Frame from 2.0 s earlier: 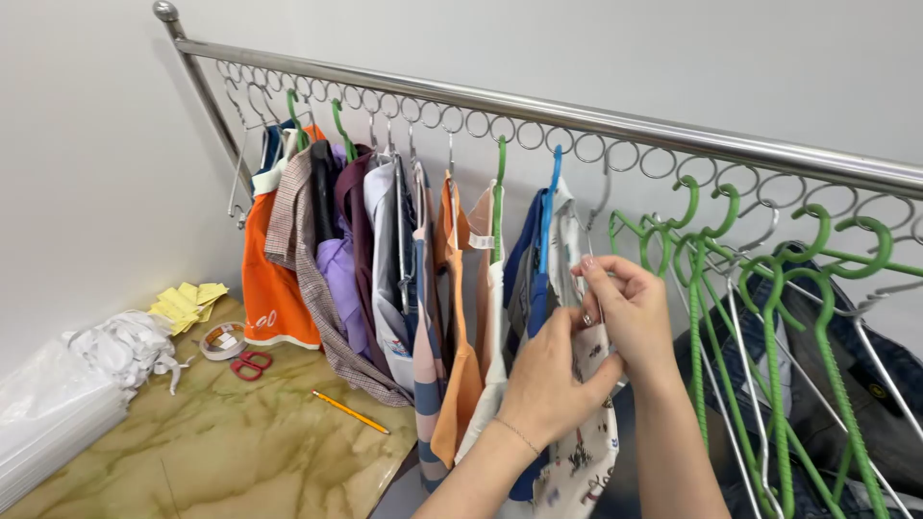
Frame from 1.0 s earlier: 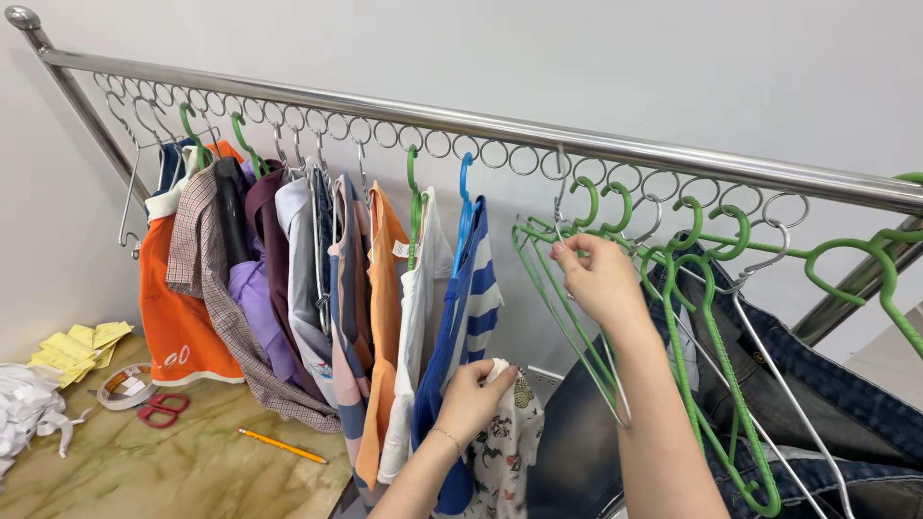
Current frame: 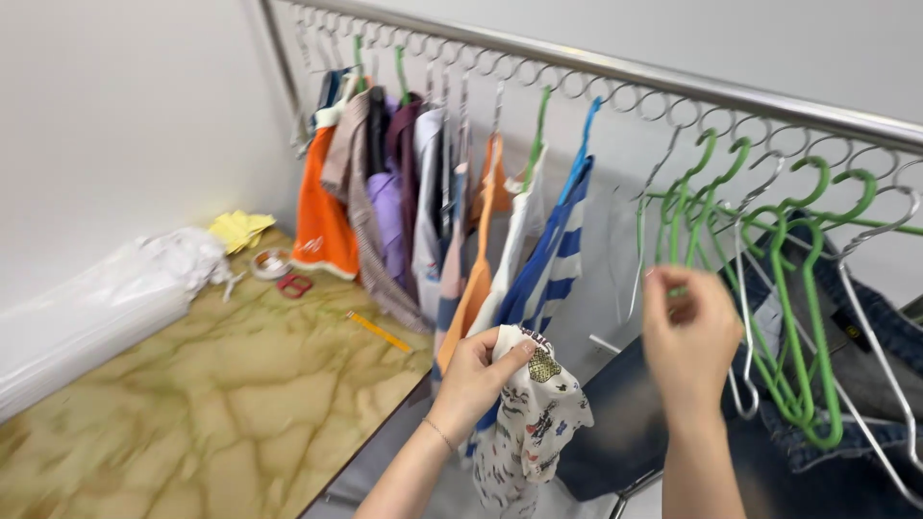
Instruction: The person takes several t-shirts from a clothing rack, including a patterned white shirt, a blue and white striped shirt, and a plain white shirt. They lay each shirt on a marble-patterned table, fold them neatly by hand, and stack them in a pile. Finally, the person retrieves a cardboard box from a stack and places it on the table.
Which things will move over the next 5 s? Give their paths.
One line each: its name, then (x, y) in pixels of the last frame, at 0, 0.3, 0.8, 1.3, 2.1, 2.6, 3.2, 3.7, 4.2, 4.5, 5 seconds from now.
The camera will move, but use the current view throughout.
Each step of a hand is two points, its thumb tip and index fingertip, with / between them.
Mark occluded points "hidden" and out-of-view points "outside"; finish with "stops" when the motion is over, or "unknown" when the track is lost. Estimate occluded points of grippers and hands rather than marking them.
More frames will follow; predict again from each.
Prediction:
white patterned t-shirt: (531, 418) (442, 517) outside outside outside outside outside (85, 505) (114, 505) (114, 516) outside
left hand: (532, 344)/(534, 353) (434, 432)/(441, 437) outside outside outside outside outside outside outside outside outside
right hand: (654, 276)/(652, 283) (452, 469)/(468, 468) outside outside outside outside/(184, 516) (236, 360)/(243, 355) (168, 347)/(179, 337) (202, 364)/(228, 361) (263, 369)/(274, 369) (253, 368)/(267, 373)

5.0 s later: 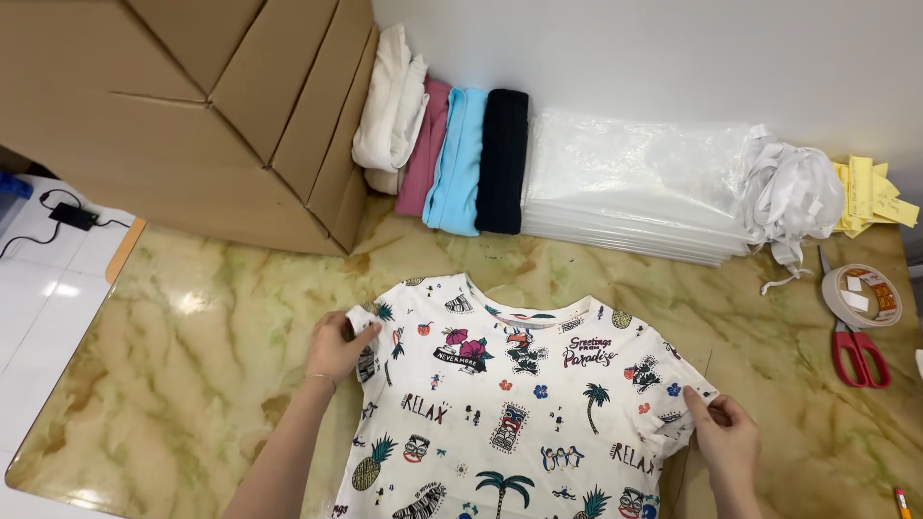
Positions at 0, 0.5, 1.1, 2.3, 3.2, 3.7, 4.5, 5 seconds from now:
white patterned t-shirt: (508, 421) (507, 419) (509, 419) (507, 442) (505, 462) (507, 473) (503, 484) (487, 511)
left hand: (378, 325)/(360, 322) (412, 325)/(401, 325) (414, 306)/(401, 301) (411, 330)/(412, 320) (416, 361)/(419, 329) (390, 375)/(406, 370) (400, 393)/(412, 383) (377, 435)/(401, 415)
right hand: (688, 391)/(695, 413) (678, 385)/(692, 386) (661, 353)/(669, 347) (638, 366)/(640, 356) (627, 405)/(627, 371) (636, 419)/(629, 414) (634, 437)/(623, 422) (607, 490)/(610, 481)

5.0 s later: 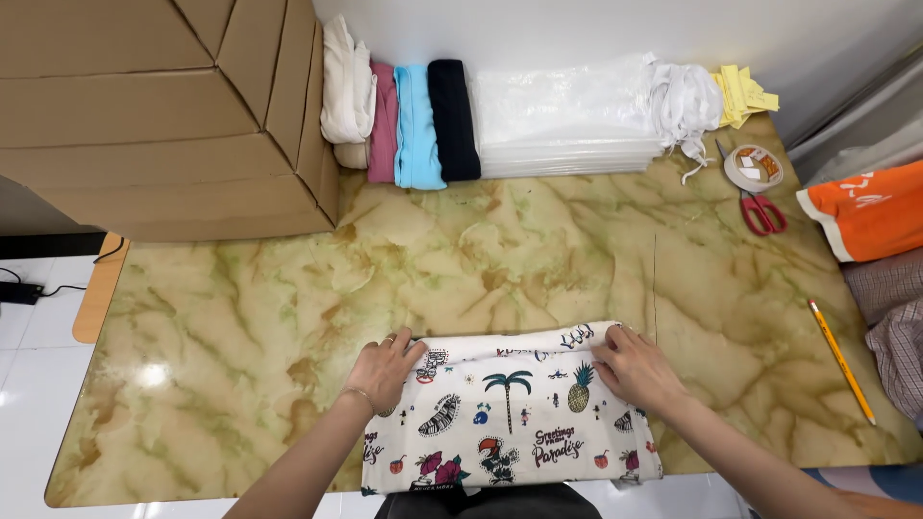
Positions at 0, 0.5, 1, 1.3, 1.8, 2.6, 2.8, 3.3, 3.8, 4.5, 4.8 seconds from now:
white patterned t-shirt: (508, 411) (512, 414) (503, 428) (497, 430) (497, 437) (491, 434) (483, 436) (472, 441) (490, 437) (491, 447) (486, 451)
left hand: (397, 377)/(414, 354) (422, 362)/(412, 334) (391, 389)/(401, 380) (399, 392)/(395, 369) (400, 408)/(393, 397) (401, 400)/(390, 379) (391, 396)/(385, 372) (382, 404)/(380, 382) (369, 411)/(386, 389) (405, 424)/(405, 399) (409, 449)/(397, 422)
right hand: (601, 365)/(601, 359) (592, 343)/(590, 326) (593, 399)/(601, 382) (594, 384)/(594, 358) (599, 401)/(607, 390) (592, 400)/(595, 376) (596, 395)/(590, 377) (579, 414)/(578, 390) (596, 428)/(594, 408) (592, 425)/(602, 418) (585, 437)/(596, 438)

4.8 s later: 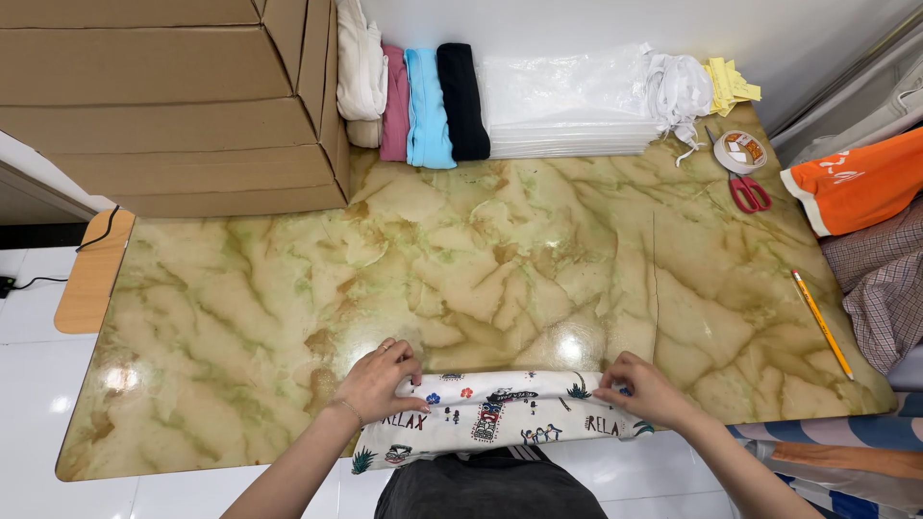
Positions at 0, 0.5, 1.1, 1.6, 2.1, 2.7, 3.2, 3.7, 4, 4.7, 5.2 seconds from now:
white patterned t-shirt: (502, 409) (512, 371) (512, 377) (511, 357) (517, 366) (582, 343) (586, 338) (497, 197) (414, 60) (391, 73) (391, 73)
left hand: (428, 410)/(415, 385) (429, 363)/(418, 331) (435, 362)/(421, 350) (429, 371)/(417, 349) (430, 391)/(403, 353) (583, 348)/(577, 354) (576, 353)/(578, 337) (514, 247)/(478, 209) (425, 223)/(379, 210) (348, 223)/(324, 213) (485, 236)/(483, 220)
right hand: (594, 394)/(604, 394) (603, 363)/(610, 345) (601, 374)/(607, 369) (601, 360)/(608, 337) (594, 370)/(597, 369) (549, 360)/(533, 357) (593, 346)/(589, 352) (504, 215)/(515, 206) (421, 69)/(425, 64) (495, 96)/(491, 92) (720, 238)/(710, 226)

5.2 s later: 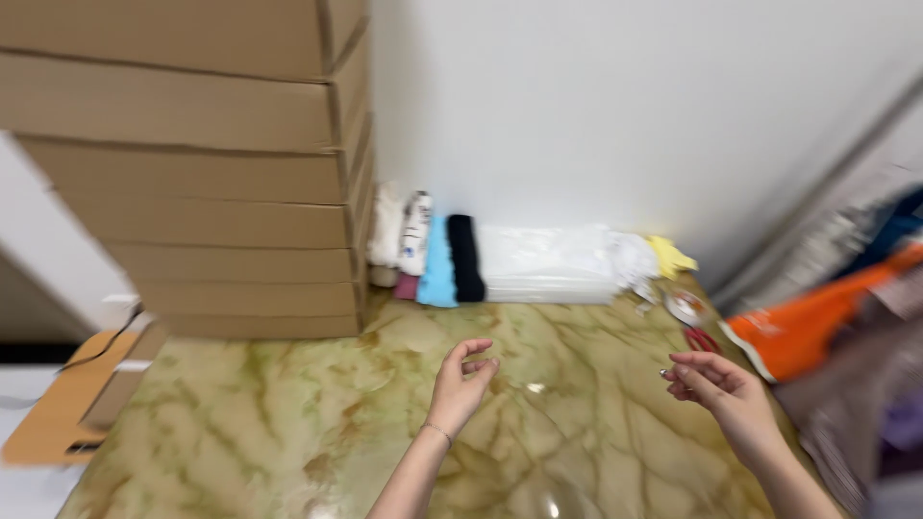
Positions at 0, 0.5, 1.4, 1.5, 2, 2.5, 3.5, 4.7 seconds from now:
left hand: (494, 361)/(491, 347) (735, 507)/(731, 490) outside outside outside outside outside outside
right hand: (682, 370)/(672, 360) outside outside outside outside outside outside outside

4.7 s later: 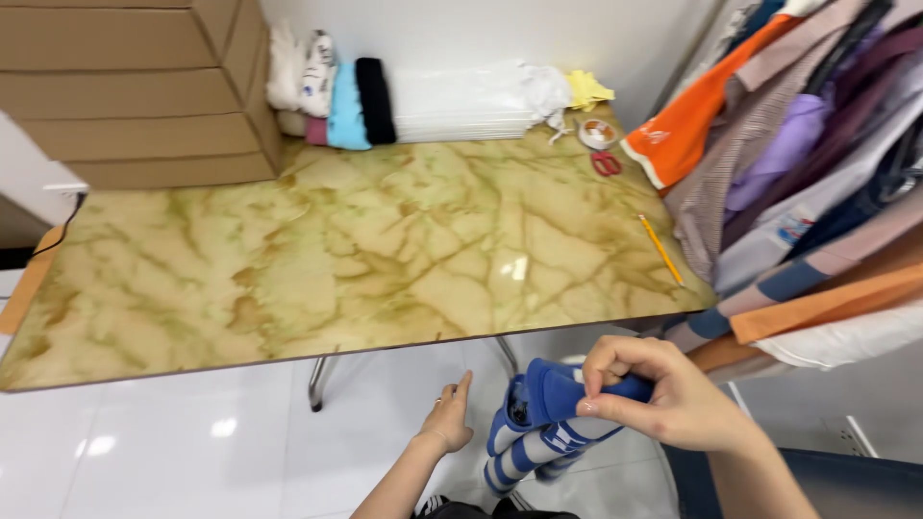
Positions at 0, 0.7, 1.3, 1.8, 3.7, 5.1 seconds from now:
blue and white striped t-shirt: (548, 421) (433, 398) (420, 362) (439, 227) (441, 273) (424, 260)
left hand: (466, 432)/(471, 375) (282, 415)/(285, 400) (134, 325)/(176, 307) (183, 122)/(189, 120) (305, 345)/(294, 362) (283, 223)/(271, 209)
right hand: (578, 405)/(598, 398) (570, 374)/(560, 345) (675, 328)/(671, 308) unknown

